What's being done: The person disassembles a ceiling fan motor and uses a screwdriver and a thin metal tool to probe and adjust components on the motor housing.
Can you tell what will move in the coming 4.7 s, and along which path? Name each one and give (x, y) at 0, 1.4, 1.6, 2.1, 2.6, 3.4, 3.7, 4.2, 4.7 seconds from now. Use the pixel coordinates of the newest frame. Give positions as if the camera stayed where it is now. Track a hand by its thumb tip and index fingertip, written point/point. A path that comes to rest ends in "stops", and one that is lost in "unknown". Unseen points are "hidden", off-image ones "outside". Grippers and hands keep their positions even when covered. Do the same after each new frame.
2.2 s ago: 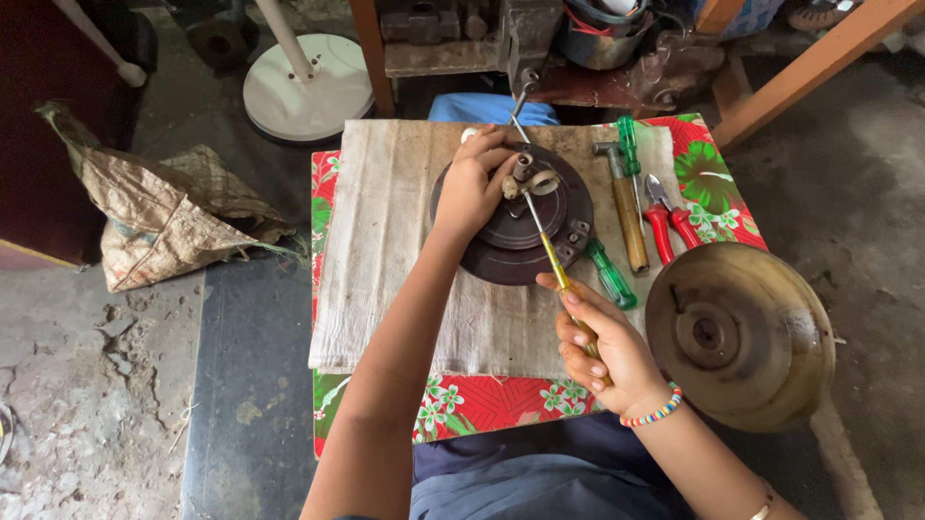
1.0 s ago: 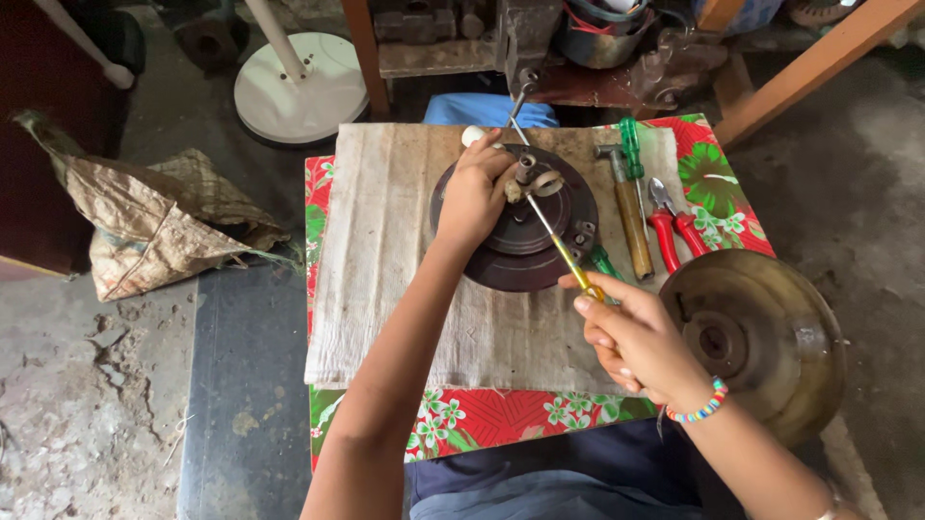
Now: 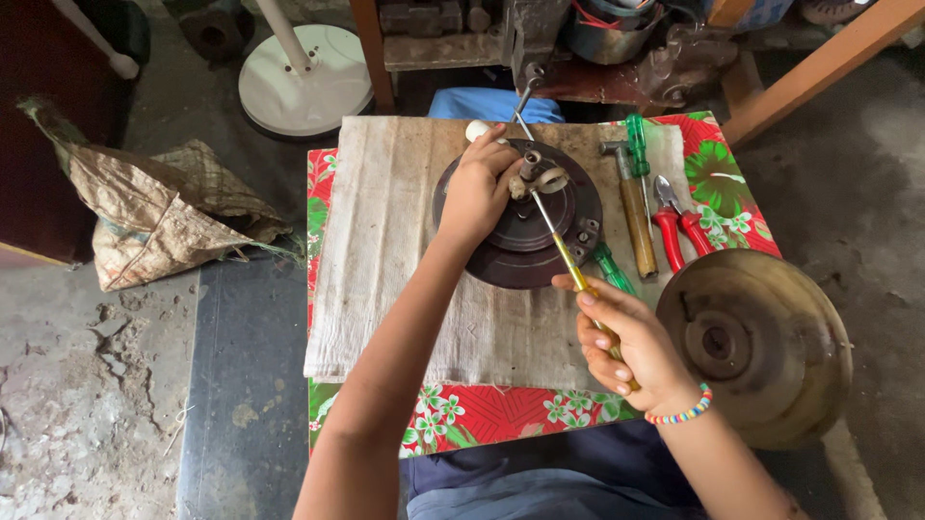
yellow-handled thin screwdriver: (581, 283) (579, 272) (584, 278) (570, 269) (564, 270) (563, 253) (564, 265) (554, 232) (544, 225)
right hand: (588, 300)/(559, 287) (591, 295)/(576, 276) (594, 288)/(562, 272) (575, 283)/(548, 272) (573, 281)/(545, 270) (576, 276)/(555, 262) (578, 271)/(548, 263) (569, 244)/(572, 270) (566, 234)/(574, 268)

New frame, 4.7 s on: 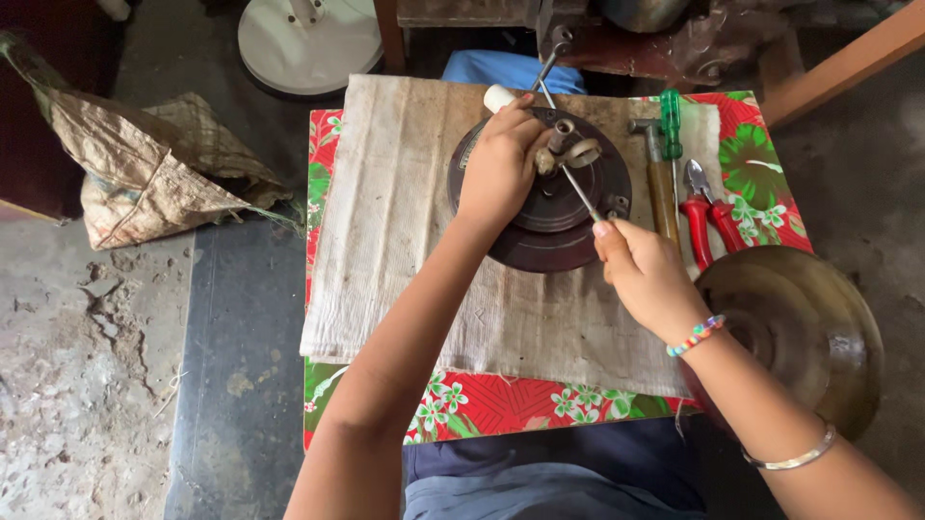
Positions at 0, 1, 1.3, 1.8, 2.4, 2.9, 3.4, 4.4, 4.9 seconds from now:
yellow-handled thin screwdriver: (596, 217) (636, 192) (651, 266) (644, 259) (687, 232) stops
long green screwdriver with yellow-sleeved shaft: (632, 241) (632, 241) (632, 241) (632, 241) (632, 241) (632, 241) (644, 176) (766, 123) (764, 135)
left hand: (551, 134)/(541, 138) (550, 131)/(546, 128) (538, 126)/(542, 121) (531, 141)/(545, 126) (523, 164)/(556, 129) (524, 163)/(571, 111) (530, 163)/(553, 128) (537, 161)/(545, 138) (538, 156)/(545, 138)
right hand: (599, 220)/(603, 257) (626, 209)/(644, 219) (633, 283)/(614, 270) (661, 248)/(652, 226) (659, 201)/(681, 185) (640, 221)/(656, 213) (649, 217)/(660, 188) (865, 166)/(857, 150) (834, 185)/(838, 156)

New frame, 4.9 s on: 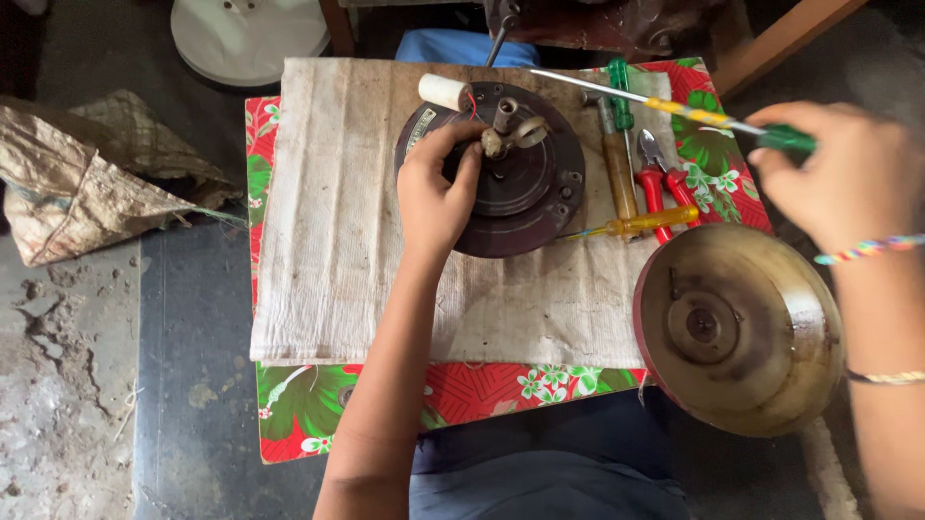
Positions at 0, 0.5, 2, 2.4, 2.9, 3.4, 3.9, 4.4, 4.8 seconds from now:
long green screwdriver with yellow-sleeved shaft: (694, 114) (617, 184) (613, 193) stops
green-handled screwdriver with bare shaft: (624, 124) (624, 124) (649, 141) (655, 140) (641, 136) (640, 132) (627, 134) (621, 136) (613, 144)
left hand: (475, 147)/(481, 128) (476, 153)/(478, 129) (488, 164)/(485, 129) (487, 162)/(484, 127) (486, 163)/(482, 129) stops
right hand: (769, 162)/(771, 132) (626, 194)/(637, 188) (621, 102)/(612, 123) (617, 109)/(617, 154) (595, 143)/(585, 86) (591, 133)/(659, 73) (612, 105)/(677, 56) (659, 92)/(677, 14) (640, 82)/(651, 48)

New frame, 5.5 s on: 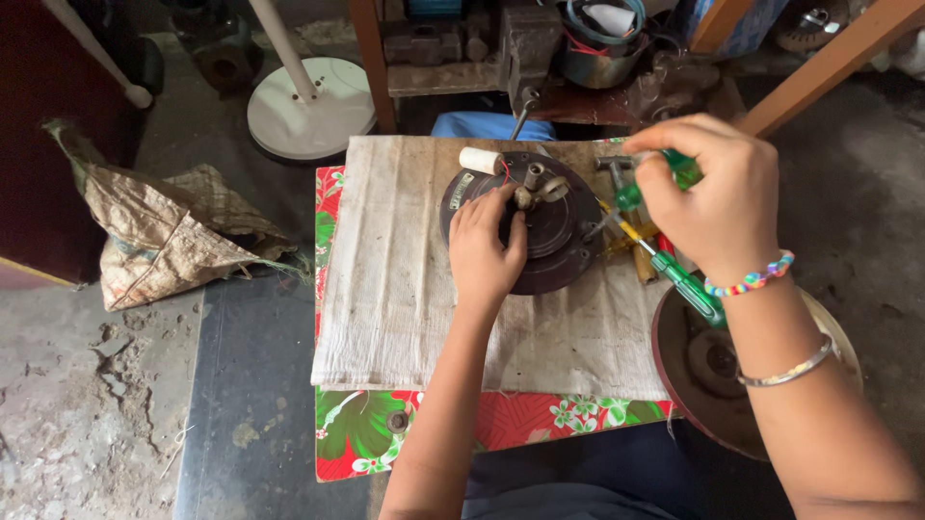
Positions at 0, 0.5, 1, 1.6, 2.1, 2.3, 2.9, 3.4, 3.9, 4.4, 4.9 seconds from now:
long green screwdriver with yellow-sleeved shaft: (629, 230) (629, 230) (629, 230) (633, 224) (649, 215) (641, 217) (612, 191) stops
green-handled screwdriver with bare shaft: (630, 196) (636, 193) (634, 178) (629, 180) (635, 183) (627, 183) (637, 190) (639, 192) (649, 190) (644, 186) (627, 186)
left hand: (519, 216)/(512, 186) (512, 210)/(501, 173) (646, 183)/(624, 136) (645, 193)/(628, 165) (649, 196)/(634, 167) (645, 194)/(629, 164) (588, 188)/(573, 157) (546, 201)/(533, 167) stops
right hand: (656, 155)/(640, 149) (630, 135)/(644, 109) (653, 127)/(637, 83) (626, 237)/(632, 238) (650, 199)/(659, 183) (656, 188)/(667, 169) (683, 142)/(670, 123) (666, 131)/(672, 124) (699, 155)/(703, 117) (666, 128)/(682, 97) (643, 146)/(673, 101)

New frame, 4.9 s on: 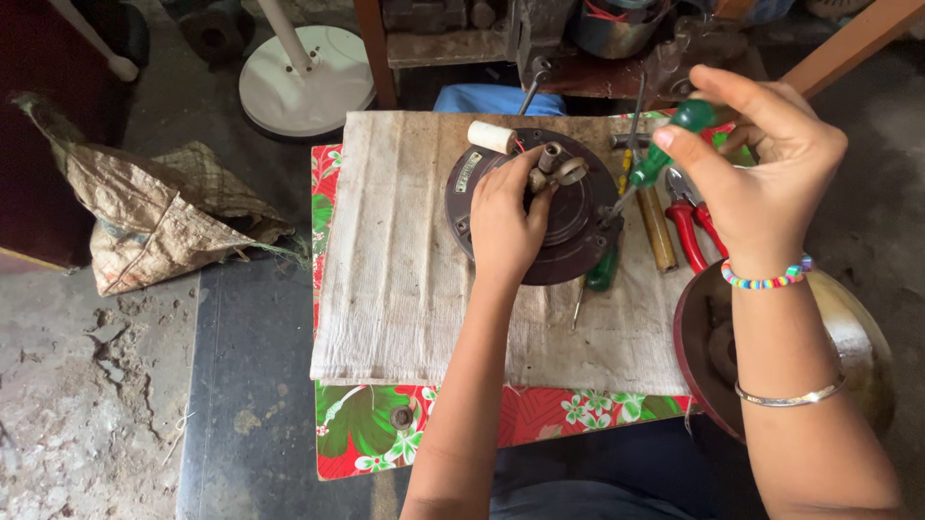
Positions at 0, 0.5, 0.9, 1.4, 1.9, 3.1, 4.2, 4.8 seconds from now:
green-handled screwdriver with bare shaft: (645, 172) (655, 174) (666, 178) (668, 177) (658, 175) (674, 177) (663, 168) (667, 176)
right hand: (664, 126)/(700, 76) (691, 107)/(696, 98) (717, 111)/(722, 69) (714, 134)/(698, 114) (688, 152)/(664, 112) (726, 119)/(710, 99) (729, 120)/(720, 86) (745, 133)/(727, 106)

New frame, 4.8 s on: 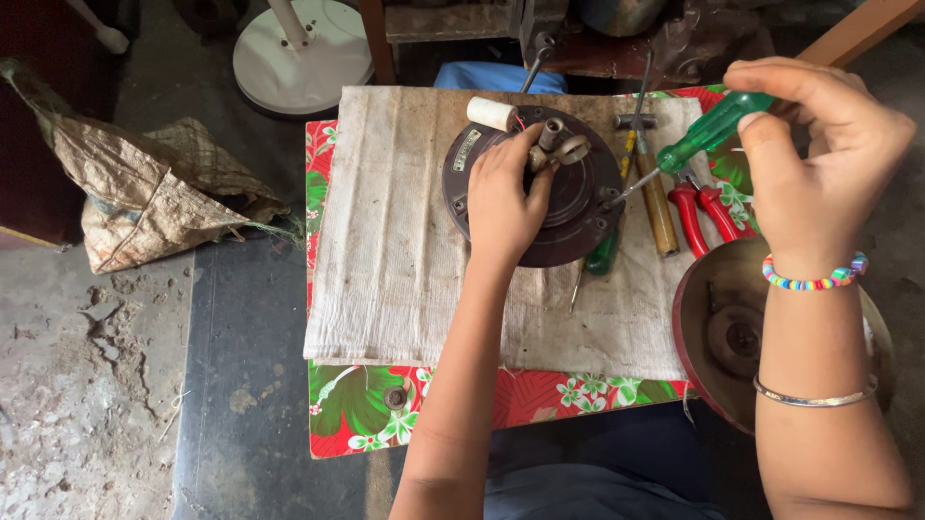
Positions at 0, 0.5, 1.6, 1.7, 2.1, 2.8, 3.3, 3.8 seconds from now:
right hand: (757, 113)/(739, 83) (764, 99)/(752, 70) (726, 105)/(739, 81) (723, 102)/(758, 67) (769, 112)/(742, 85) (726, 127)/(793, 82) (768, 134)/(766, 118) (761, 119)/(780, 88)

